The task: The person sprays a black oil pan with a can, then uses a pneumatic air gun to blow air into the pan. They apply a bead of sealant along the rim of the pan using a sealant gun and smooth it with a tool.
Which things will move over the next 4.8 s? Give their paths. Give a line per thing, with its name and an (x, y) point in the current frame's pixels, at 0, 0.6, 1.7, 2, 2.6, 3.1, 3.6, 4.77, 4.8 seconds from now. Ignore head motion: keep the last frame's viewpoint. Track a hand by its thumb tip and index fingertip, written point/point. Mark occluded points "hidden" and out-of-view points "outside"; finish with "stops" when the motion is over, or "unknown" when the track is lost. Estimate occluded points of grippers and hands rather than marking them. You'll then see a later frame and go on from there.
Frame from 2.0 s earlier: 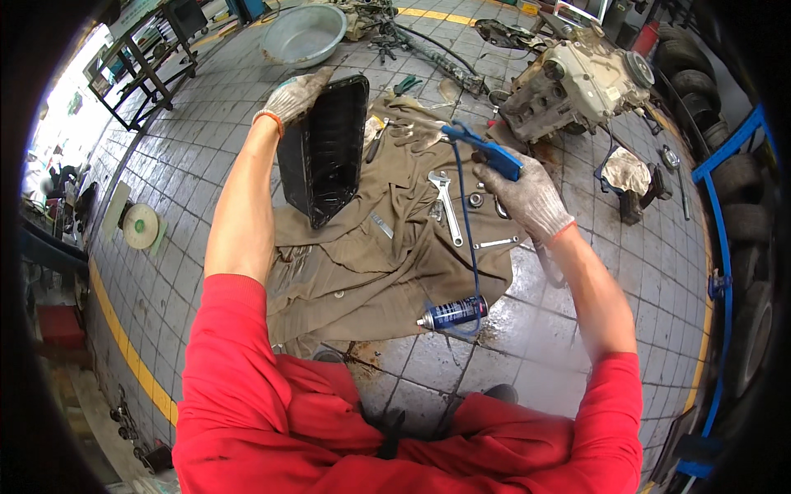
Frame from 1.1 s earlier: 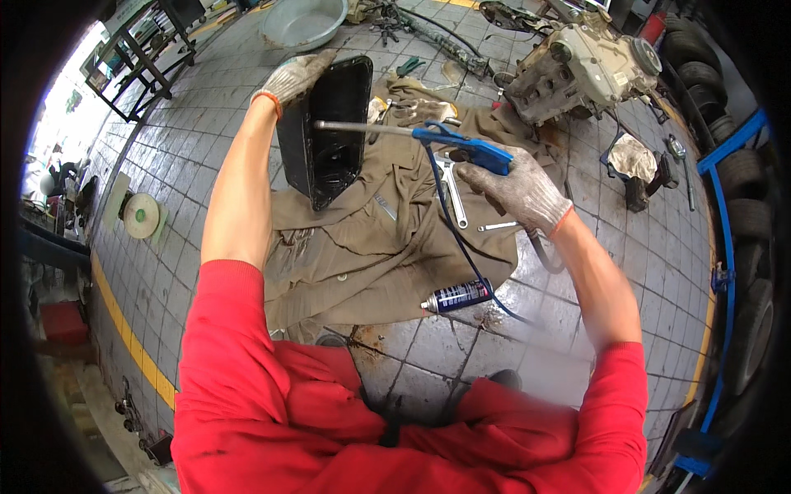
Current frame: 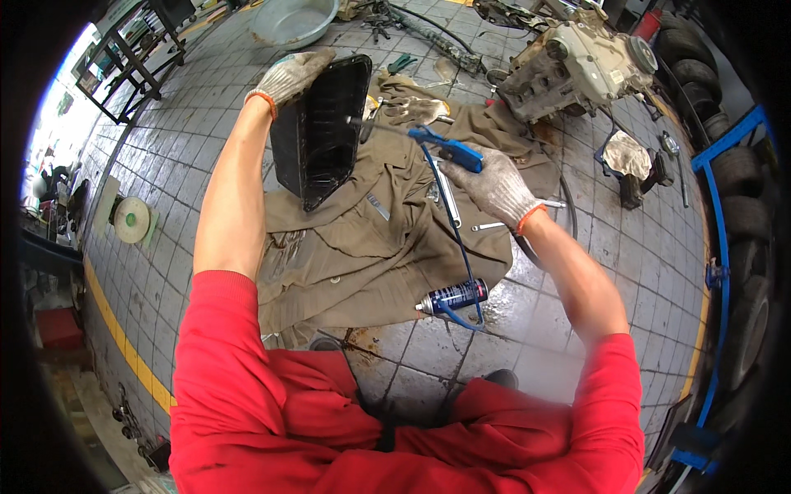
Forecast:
blue pneumatic air gun with hose: (442, 144) (453, 143) (432, 143) (421, 147) (439, 142) (484, 136) (486, 137) (479, 144) (472, 148)
right hand: (443, 167)/(451, 162) (455, 164)/(462, 159) (428, 159)/(442, 170) (418, 166)/(433, 176) (433, 166)/(444, 177) (474, 152)/(477, 162) (480, 154)/(484, 153) (474, 159)/(478, 163) (471, 161)/(475, 165)

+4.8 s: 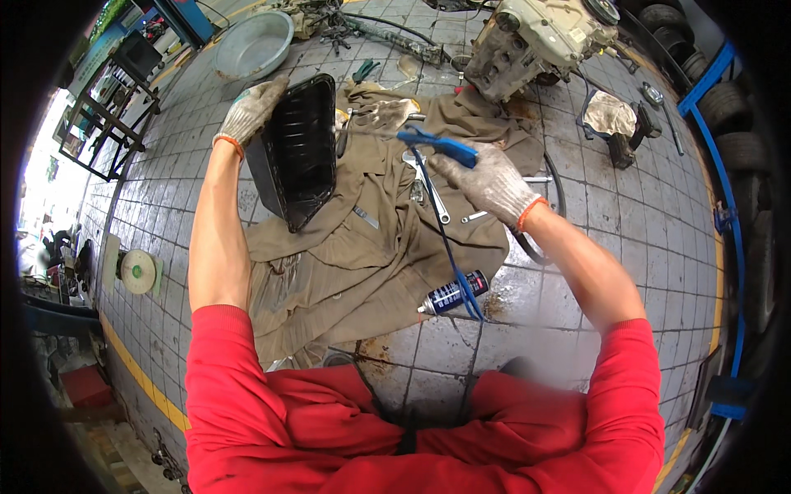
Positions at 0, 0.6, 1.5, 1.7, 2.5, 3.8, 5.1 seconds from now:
black oil pan: (294, 151) (296, 152) (299, 150) (294, 151) (304, 150) (317, 151) (326, 147)
blue pneumatic air gun with hose: (435, 143) (443, 123) (412, 161) (404, 160) (396, 161) (355, 195) (363, 204)
left hand: (286, 77)/(274, 89) (290, 79)/(278, 87) (294, 83)/(290, 75) (294, 83)/(293, 76) (307, 75)/(292, 76) (320, 83)/(308, 77) (347, 72)/(329, 65)
right hand: (434, 157)/(444, 160) (439, 141)/(446, 139) (412, 184)/(425, 180) (407, 182)/(419, 177) (395, 184)/(411, 188) (353, 208)/(387, 214) (365, 216)/(388, 213)

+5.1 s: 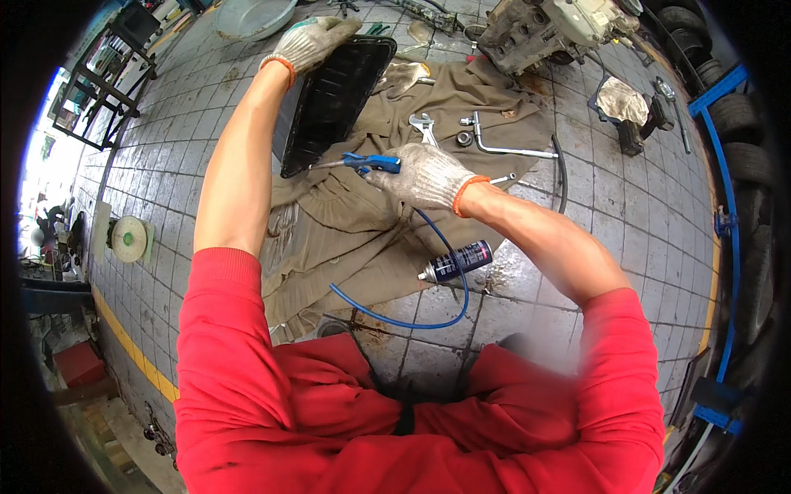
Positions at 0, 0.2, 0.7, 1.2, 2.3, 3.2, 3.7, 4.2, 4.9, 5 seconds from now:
blue pneumatic air gun with hose: (370, 162) (372, 154) (382, 156) (379, 137) (380, 135) (395, 147) (376, 152) (378, 150) (364, 154) (359, 150)
left hand: (360, 27)/(341, 20) (361, 26)/(343, 18) (364, 17)/(347, 25) (355, 19)/(342, 27) (354, 24)/(353, 14) (354, 12)/(344, 19) (345, 12)/(330, 26) stops
right hand: (371, 174)/(394, 173) (371, 173)/(389, 168) (379, 172)/(401, 170) (375, 156)/(399, 157) (377, 151)/(399, 146) (393, 165)/(413, 160) (374, 171)/(393, 165) (375, 167)/(400, 164) (363, 172)/(382, 165) (357, 171)/(374, 164)

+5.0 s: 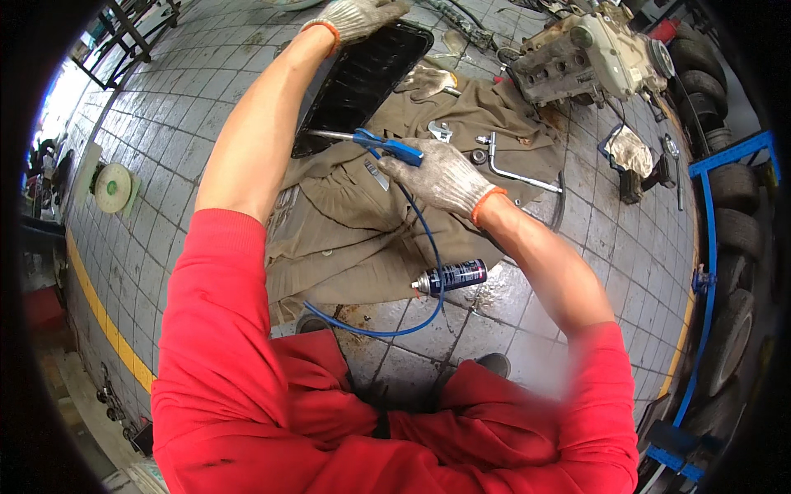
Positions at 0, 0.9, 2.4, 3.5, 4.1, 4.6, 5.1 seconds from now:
blue pneumatic air gun with hose: (386, 146) (396, 121) (442, 145) (497, 133) (478, 137) (439, 150) (409, 158)
right hand: (381, 166)/(395, 163) (387, 136)/(399, 146) (433, 165)/(442, 160) (492, 153)/(493, 155) (470, 157)/(476, 175) (437, 167)/(446, 172) (408, 178)/(419, 186)

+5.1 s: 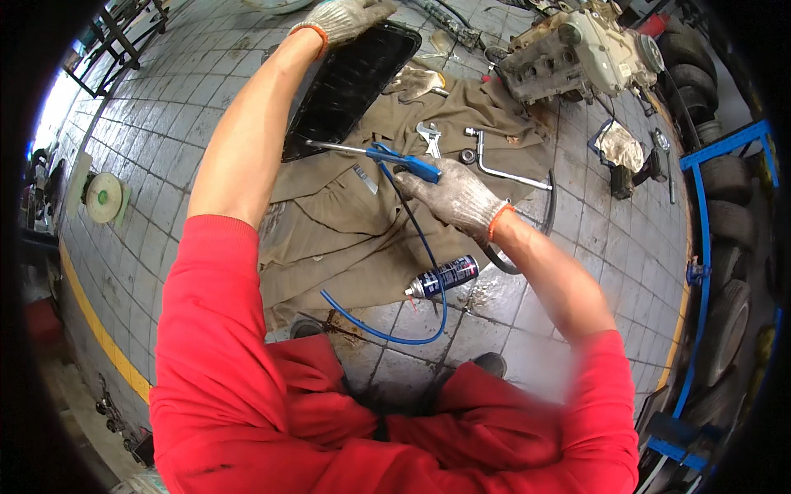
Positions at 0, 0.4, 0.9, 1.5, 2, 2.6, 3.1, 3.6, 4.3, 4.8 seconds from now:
black oil pan: (349, 86) (342, 87) (338, 84) (326, 80) (326, 86) (318, 87) (301, 75) (322, 72) (320, 164) (307, 169)
blue pneumatic air gun with hose: (400, 159) (427, 128) (504, 118) (503, 116) (462, 125) (512, 170) (668, 295) (648, 349) (626, 350) (626, 350)
left hand: (393, 2)/(371, 12) (381, 5)/(366, 7) (366, 3)/(343, 3) outside/(329, 4) (344, 8)/(332, 8) (348, 6)/(335, 11) (356, 13)/(327, 23) outside/(260, 0) (230, 81)/(247, 97) (227, 107)/(221, 139)
right hand: (399, 180)/(411, 188) (426, 148)/(429, 159) (503, 132)/(484, 148) (499, 130)/(490, 153) (450, 135)/(449, 148) (509, 186)/(513, 192) (661, 307)/(663, 301) (647, 344)/(648, 339) (611, 306)/(602, 311) (486, 185)/(487, 180)

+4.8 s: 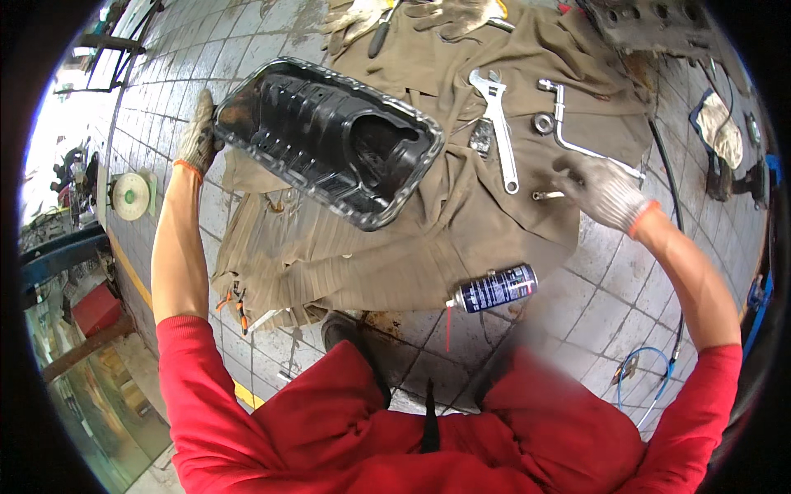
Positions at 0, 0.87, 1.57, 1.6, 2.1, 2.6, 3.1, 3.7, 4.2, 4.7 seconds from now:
black oil pan: (328, 141) (326, 128) (313, 178) (319, 181) (430, 218) (468, 229) (489, 234) stops
sealant tube with white nozzle: (482, 136) (488, 127) (569, 257) (573, 256) (550, 272) (554, 230) (570, 240) (547, 152) (621, 230) (645, 312)
left hand: (212, 92)/(219, 124) (279, 125)/(307, 136) (283, 188)/(296, 179) (282, 192)/(294, 182) (336, 205)/(351, 200) (395, 198)/(412, 184) (378, 168)/(393, 193) (492, 146)/(474, 123) (635, 251)/(626, 216) (661, 314)/(645, 314)
right hand: (565, 178)/(567, 165) (492, 124)/(505, 117) (565, 267)/(567, 272) (566, 265)/(568, 269) (522, 266)/(527, 268) (536, 223)/(525, 218) (553, 232)/(547, 233) (546, 199)/(523, 191) (637, 268)/(637, 243) (636, 341)/(655, 323)

